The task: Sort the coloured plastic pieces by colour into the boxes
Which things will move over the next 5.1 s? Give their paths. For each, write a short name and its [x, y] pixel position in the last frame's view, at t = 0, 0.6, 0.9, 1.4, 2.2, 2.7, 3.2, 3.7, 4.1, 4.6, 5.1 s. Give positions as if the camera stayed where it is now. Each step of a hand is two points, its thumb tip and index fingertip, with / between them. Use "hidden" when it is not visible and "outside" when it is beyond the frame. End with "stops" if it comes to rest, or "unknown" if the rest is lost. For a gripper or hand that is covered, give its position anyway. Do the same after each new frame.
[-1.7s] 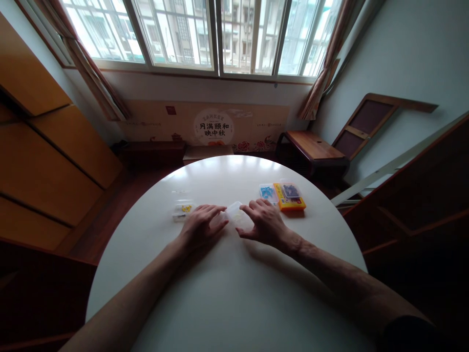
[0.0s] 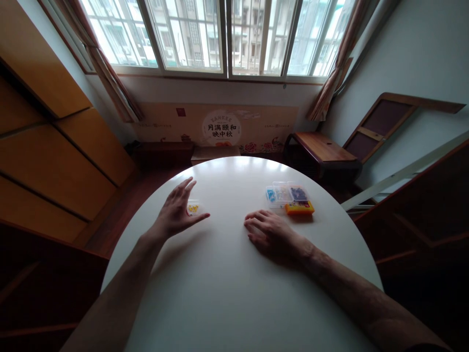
small clear plastic box: [191, 207] [215, 208] [230, 219] [234, 219] [251, 208] [294, 191] stops
left hand: [208, 213]/[198, 182] [218, 216]/[218, 201] [227, 222]/[236, 216] [231, 220]/[234, 215] [233, 226]/[233, 212] [230, 226]/[232, 214] [229, 224]/[231, 213] [253, 253]/[250, 217] [252, 261]/[249, 223] [252, 261]/[250, 224] [237, 241]/[239, 228]
right hand: [250, 235]/[246, 229] [251, 234]/[246, 229] [252, 232]/[244, 221] [251, 235]/[237, 220] [258, 214]/[257, 200] [296, 192]/[293, 182] [303, 193]/[299, 181] [270, 246]/[265, 215] [267, 253]/[262, 221] [268, 254]/[261, 223] [293, 194]/[290, 177]

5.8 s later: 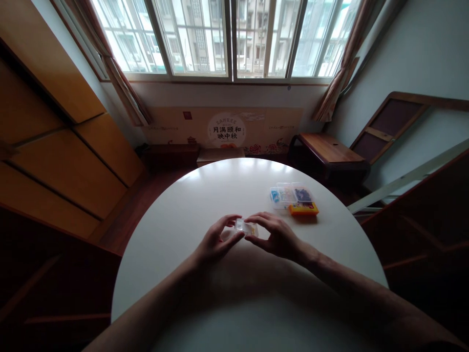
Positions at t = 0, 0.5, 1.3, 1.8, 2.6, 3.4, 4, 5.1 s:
large clear plastic box: [287, 194] [287, 194] [287, 194] [287, 194] [287, 194] [287, 194] [290, 195] [256, 219]
small clear plastic box: [245, 228] [239, 227] [242, 223] [241, 228] [240, 221] [205, 214] [198, 210] [199, 210]
left hand: [242, 234]/[241, 219] [241, 234]/[241, 221] [241, 234]/[234, 214] [239, 239]/[245, 219] [240, 237]/[243, 213] [209, 220]/[199, 208] [202, 216]/[193, 207] [238, 218]/[239, 210]
right hand: [246, 239]/[244, 225] [247, 238]/[238, 227] [256, 227]/[249, 218] [257, 223]/[252, 221] [259, 215]/[257, 212] [267, 217]/[265, 206] [291, 208]/[291, 181] [259, 241]/[255, 202]

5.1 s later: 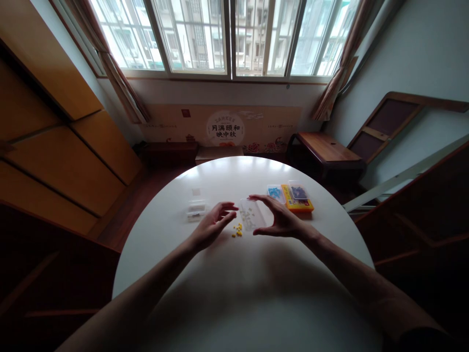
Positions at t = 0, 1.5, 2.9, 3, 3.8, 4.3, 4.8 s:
large clear plastic box: [252, 214] [236, 213] [243, 214] [242, 214] [216, 200] [216, 206] [219, 207]
left hand: [235, 213]/[235, 206] [240, 216]/[235, 205] [235, 230]/[247, 209] [235, 230]/[247, 209] [213, 211]/[209, 195] [209, 213]/[209, 207] [210, 214]/[209, 216]
right hand: [254, 235]/[251, 198] [243, 217]/[235, 204] [258, 213]/[253, 210] [258, 212]/[253, 210] [224, 184]/[222, 183] [219, 188]/[215, 186] [222, 189]/[218, 183]

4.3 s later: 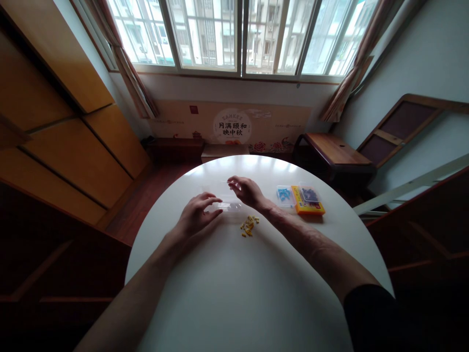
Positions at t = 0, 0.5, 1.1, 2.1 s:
clear box of dark blue pieces: [309, 195] [309, 195] [309, 191] [255, 216]
left hand: [222, 210]/[222, 204] [223, 211]/[222, 213] [222, 209]/[221, 209] [249, 228]/[248, 212]
right hand: [231, 185]/[227, 183] [233, 187]/[229, 180] [297, 188]/[311, 173] [264, 227]/[254, 210]

